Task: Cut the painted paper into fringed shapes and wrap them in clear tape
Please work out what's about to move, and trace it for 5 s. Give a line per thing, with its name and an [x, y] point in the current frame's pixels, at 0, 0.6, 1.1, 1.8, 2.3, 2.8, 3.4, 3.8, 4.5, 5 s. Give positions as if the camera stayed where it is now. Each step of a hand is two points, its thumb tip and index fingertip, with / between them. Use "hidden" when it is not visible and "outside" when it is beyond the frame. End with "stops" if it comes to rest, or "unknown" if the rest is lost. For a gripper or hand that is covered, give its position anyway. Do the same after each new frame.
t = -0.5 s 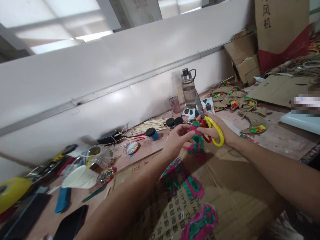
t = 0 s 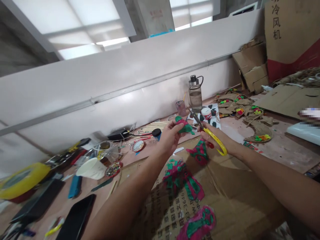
scissors with yellow and red handles: [206, 132] [204, 136] [205, 137] [203, 140] [204, 141] [202, 143] [204, 137] [205, 138] [205, 140] [207, 135]
narrow green and pink painted paper cutout: [185, 125] [184, 125] [184, 125] [184, 130] [182, 131] [179, 139] [178, 131] [183, 132] [183, 135] [180, 132]
left hand: [186, 123]/[179, 124] [186, 123]/[179, 124] [187, 124]/[179, 125] [187, 125]/[181, 128] [185, 127]/[179, 130] [184, 134]/[178, 134] [179, 134]/[172, 131] [185, 137]/[178, 134] [187, 138]/[180, 136] [181, 133]/[174, 134]
right hand: [199, 132]/[200, 133] [195, 139]/[199, 141] [193, 139]/[198, 142] [193, 140]/[197, 144] [195, 143]/[199, 148] [194, 146]/[191, 148] [195, 141]/[198, 140] [195, 139]/[196, 140] [193, 140]/[199, 145] unknown

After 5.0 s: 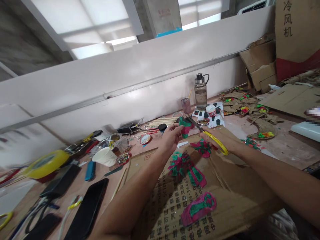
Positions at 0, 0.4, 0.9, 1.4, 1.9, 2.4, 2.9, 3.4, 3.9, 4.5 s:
scissors with yellow and red handles: [210, 130] [212, 127] [214, 124] [213, 124] [212, 125] stops
narrow green and pink painted paper cutout: [185, 125] [186, 128] [205, 140] [205, 143] stops
left hand: [186, 126]/[180, 128] [189, 130]/[183, 131] [203, 140]/[202, 139] [184, 142]/[185, 141] [191, 147]/[188, 147] [190, 144]/[187, 145] [202, 149]/[196, 149] outside/[257, 225] outside [181, 143]/[181, 142]

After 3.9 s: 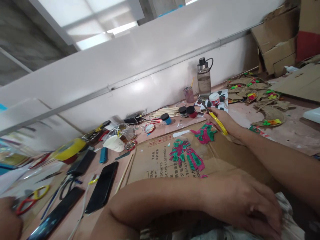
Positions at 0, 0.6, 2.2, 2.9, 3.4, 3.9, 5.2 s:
scissors with yellow and red handles: [212, 113] [211, 113] [208, 121] [209, 118] [213, 115] [219, 108] [217, 110]
narrow green and pink painted paper cutout: [205, 132] [205, 132] [193, 122] [192, 117] [195, 110] [202, 103] [198, 118]
left hand: outside [182, 131]/[182, 130] [192, 126]/[194, 128] [191, 119]/[189, 123] [198, 124]/[195, 130] outside [196, 127]/[189, 122]

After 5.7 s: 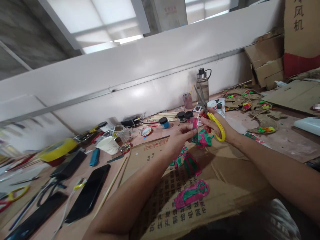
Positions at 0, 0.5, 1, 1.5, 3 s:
narrow green and pink painted paper cutout: [195, 125] [194, 126] [198, 129] [199, 132] [195, 133]
left hand: [199, 131]/[195, 133] [198, 130]/[197, 126] [203, 134]/[203, 132] [203, 133]/[201, 133] [190, 122]/[190, 127]
right hand: [198, 121]/[200, 116] [196, 127]/[199, 118] [200, 121]/[204, 112] [200, 121]/[205, 113] [204, 125]/[203, 121]

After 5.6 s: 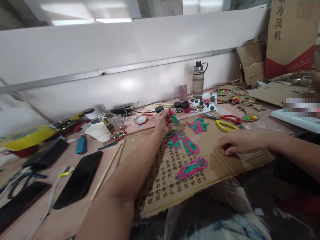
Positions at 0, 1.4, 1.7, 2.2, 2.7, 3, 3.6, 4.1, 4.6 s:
narrow green and pink painted paper cutout: [174, 117] [175, 119] [175, 119] [175, 120] [175, 120] [176, 120] [177, 119] [182, 117] [192, 115]
left hand: [170, 109]/[168, 112] [171, 110]/[169, 113] [171, 110]/[169, 114] [171, 110]/[169, 113] [172, 110]/[170, 114] [173, 110]/[170, 114] [174, 109]/[172, 112] [178, 106]/[176, 109] [187, 109]/[190, 109]
right hand: [225, 153]/[227, 157] [212, 140]/[211, 142] [208, 141]/[208, 143] [209, 141]/[209, 142] [208, 139]/[209, 144] [207, 139]/[208, 142] unknown

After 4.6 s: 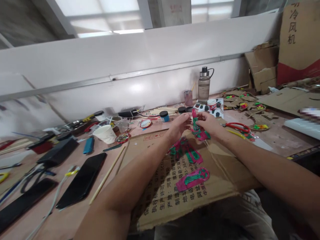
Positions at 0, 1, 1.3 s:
narrow green and pink painted paper cutout: [195, 121] [191, 118] [183, 117]
left hand: [190, 115]/[194, 116] [194, 119]/[188, 119] [188, 116]/[182, 118]
right hand: [196, 124]/[193, 118] [198, 118]/[202, 118] [207, 114]/[208, 113]

